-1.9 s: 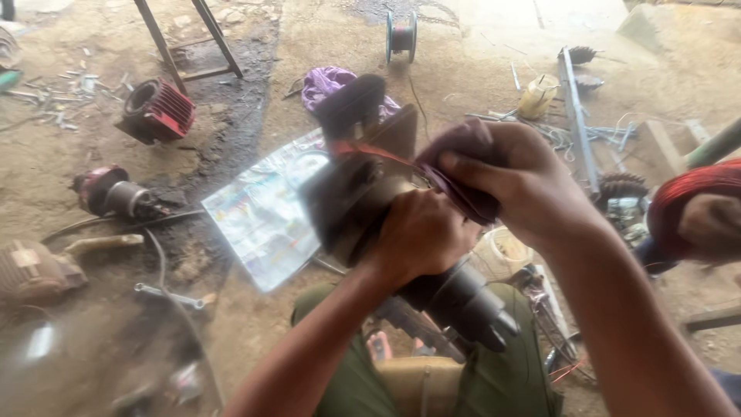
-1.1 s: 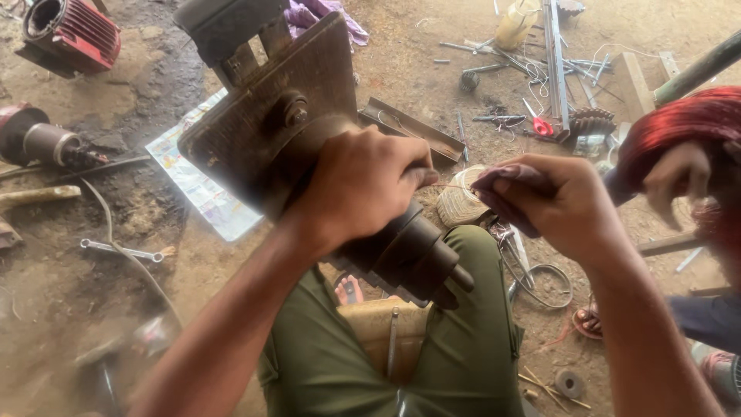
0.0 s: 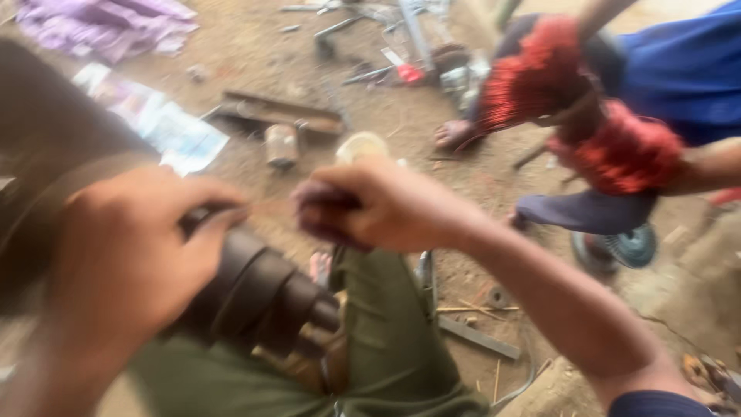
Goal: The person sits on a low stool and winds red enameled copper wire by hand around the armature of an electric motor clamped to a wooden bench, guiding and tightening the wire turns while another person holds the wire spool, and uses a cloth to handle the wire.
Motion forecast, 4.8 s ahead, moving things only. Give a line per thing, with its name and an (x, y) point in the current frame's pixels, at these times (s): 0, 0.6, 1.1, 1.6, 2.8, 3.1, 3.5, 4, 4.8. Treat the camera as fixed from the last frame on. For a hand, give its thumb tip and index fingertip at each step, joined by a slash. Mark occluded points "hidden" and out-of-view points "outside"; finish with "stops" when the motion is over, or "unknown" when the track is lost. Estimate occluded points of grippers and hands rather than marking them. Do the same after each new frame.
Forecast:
small maroon cloth: (326, 212) (299, 196) (259, 179) (359, 190) (500, 228) (530, 217) (539, 192) (521, 205) (454, 204)
red enameled copper wire strands: (269, 208) (254, 184) (225, 177) (269, 178) (342, 188) (359, 183) (352, 167) (344, 148) (361, 122)
left hand: (225, 217)/(237, 195) (210, 197)/(220, 176) (196, 198)/(199, 171) (189, 187)/(191, 178) (171, 172)/(175, 165) (179, 175)/(170, 170) (169, 177)/(182, 163) (171, 194)/(174, 185) (195, 153)/(183, 141)
right hand: (317, 219)/(307, 216) (313, 190)/(288, 178) (279, 164)/(256, 156) (354, 193)/(338, 178) (485, 222)/(478, 217) (513, 209)/(508, 206) (523, 185)/(517, 182) (506, 207)/(502, 198) (523, 254)/(523, 254)

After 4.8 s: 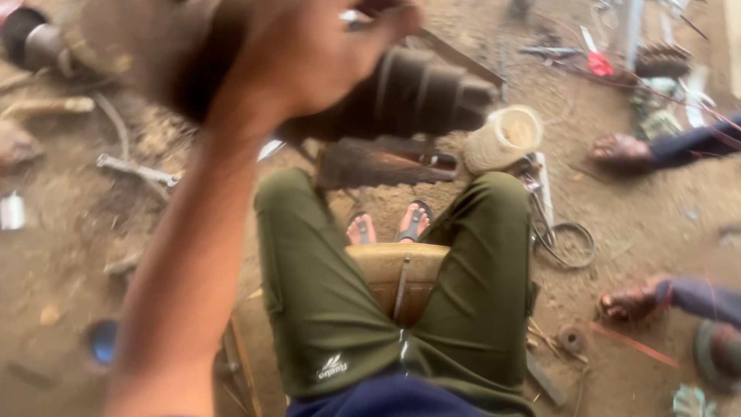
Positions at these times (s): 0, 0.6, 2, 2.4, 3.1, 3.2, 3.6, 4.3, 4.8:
small maroon cloth: (629, 210) (567, 184) (598, 143) (587, 147) (561, 161) (567, 153) (532, 49) (530, 32) (510, 16)
red enameled copper wire strands: (567, 75) (492, 166) (509, 123) (492, 133) (487, 140) (493, 135) (479, 93) (484, 82) (485, 62)
left hand: (425, 21)/(415, 9) (465, 138)/outside (397, 87)/(423, 28) (426, 156)/(442, 27) (417, 88)/(443, 40) (416, 86)/(437, 25) (411, 88)/(425, 38) (425, 76)/(443, 32) (417, 83)/(444, 19)
right hand: (657, 313)/(657, 314) (549, 185)/(546, 177) (569, 139)/(568, 134) (561, 146)/(557, 134) (546, 152)/(541, 151) (551, 141)/(545, 143) (518, 58)/(519, 55) (503, 43)/(503, 36) (494, 18)/(493, 23)

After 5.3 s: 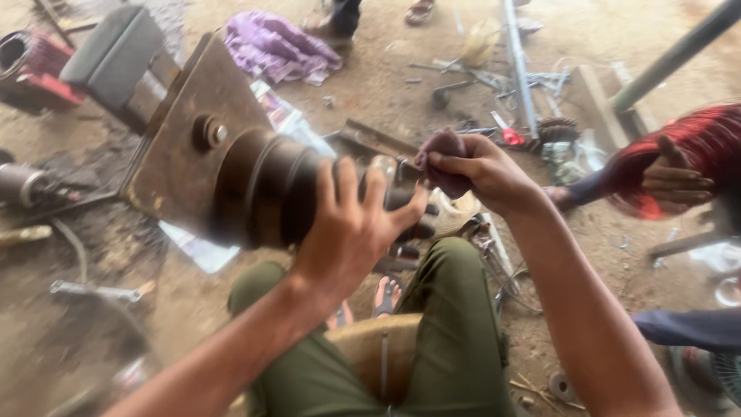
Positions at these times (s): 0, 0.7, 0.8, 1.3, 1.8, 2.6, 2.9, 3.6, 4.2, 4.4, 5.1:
small maroon cloth: (445, 161) (459, 147) (459, 146) (456, 148) (451, 156) (462, 145) (459, 171) (468, 186) (452, 201) (450, 197) (442, 200)
red enameled copper wire strands: (424, 183) (451, 191) (449, 188) (446, 192) (443, 187) (430, 189) (435, 195) (437, 184) (432, 194) (429, 195) (430, 216)
left hand: (384, 216)/(419, 185) (403, 232)/(439, 198) (402, 228)/(438, 195) (399, 224)/(439, 196) (402, 224)/(439, 194) (398, 215)/(435, 192) (401, 208)/(435, 187) (394, 216)/(430, 187) (392, 215)/(424, 189) (396, 212)/(426, 187) (403, 199)/(414, 167)
right hand: (434, 157)/(424, 158) (456, 140)/(441, 137) (465, 151)/(447, 139) (453, 150)/(443, 137) (453, 158)/(442, 149) (463, 147)/(457, 128) (449, 178)/(456, 166) (483, 190)/(473, 180) (464, 197)/(447, 188) (465, 185)/(453, 192) (449, 197)/(440, 193)

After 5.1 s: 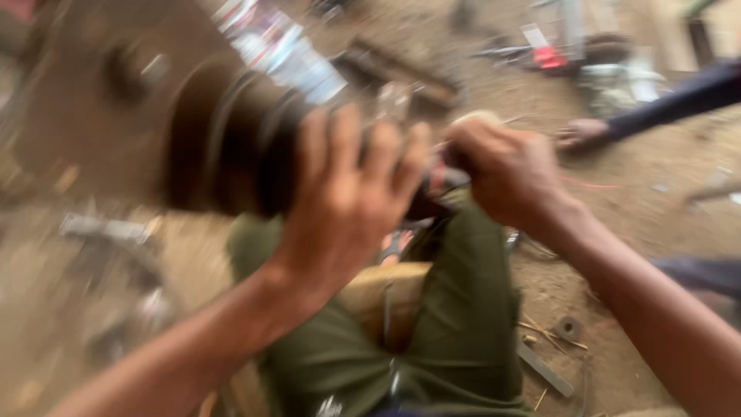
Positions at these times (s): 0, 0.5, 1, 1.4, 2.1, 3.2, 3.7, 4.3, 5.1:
small maroon cloth: (454, 156) (429, 159) (413, 161) (398, 187) (442, 8) (403, 222) (397, 19) (401, 196) (421, 164)
red enameled copper wire strands: (438, 176) (437, 157) (399, 98) (379, 55) (411, 87) (412, 87) (413, 88) (407, 56) (360, 85)
left hand: (402, 161)/(416, 121) (368, 152)/(394, 105) (338, 99)/(354, 52) (307, 85)/(335, 19) (370, 98)/(377, 51) (337, 85)/(348, 49) (353, 92)/(347, 59) (319, 54)/(317, 15) (321, 95)/(316, 54)
right hand: (462, 153)/(451, 148) (439, 151)/(432, 131) (405, 154)/(403, 149) (404, 191)/(396, 180) outside/(429, 17) (405, 216)/(399, 219) (385, 11)/(386, 22) (413, 192)/(411, 191) (417, 158)/(409, 177)

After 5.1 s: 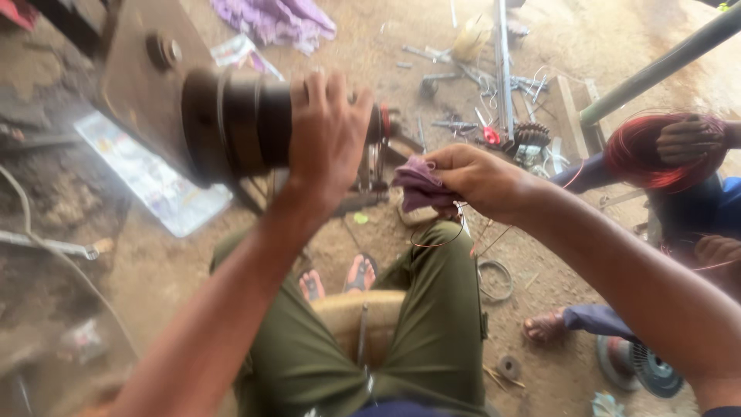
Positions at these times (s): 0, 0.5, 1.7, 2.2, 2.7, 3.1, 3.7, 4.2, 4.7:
small maroon cloth: (424, 185) (423, 122) (403, 136) outside hidden hidden hidden hidden (542, 307)
red enameled copper wire strands: (384, 123) (389, 137) (388, 177) (387, 161) (386, 145) (390, 165) (383, 168) (382, 166) (394, 156)
left hand: (340, 129)/(344, 98) (349, 131)/(358, 107) (354, 157)/(392, 140) (342, 165)/(378, 147) (345, 159)/(383, 134) (352, 164)/(388, 141) (356, 168)/(386, 150) (357, 169)/(388, 152) (349, 166)/(386, 152)
right hand: (422, 181)/(413, 195) (423, 120)/(408, 135) (409, 126)/(398, 143) outside unknown

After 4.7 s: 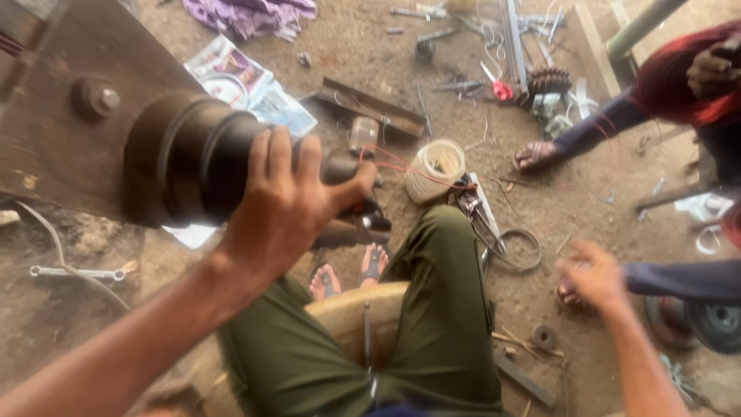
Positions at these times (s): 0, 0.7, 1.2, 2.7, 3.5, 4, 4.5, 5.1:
small maroon cloth: (567, 281) (486, 123) (396, 145) hidden (376, 212) (447, 217) (488, 262) (347, 68)
red enameled copper wire strands: (370, 162) (375, 157) (376, 173) (392, 162) (368, 107) (335, 124) (283, 153) (382, 152)
left hand: (327, 178)/(360, 160) (320, 178)/(366, 150) (329, 179)/(368, 151) (330, 143)/(328, 104) (293, 113)/(283, 81) (309, 124)/(288, 86) (309, 144)/(288, 102) (311, 144)/(289, 119)
right hand: (557, 257)/(566, 239) (494, 127)/(490, 93) (395, 147)/(385, 138) (377, 142)/(381, 128) (386, 211)/(377, 207) (430, 210)/(445, 239) (411, 213)/(419, 246) (341, 60)/(344, 77)

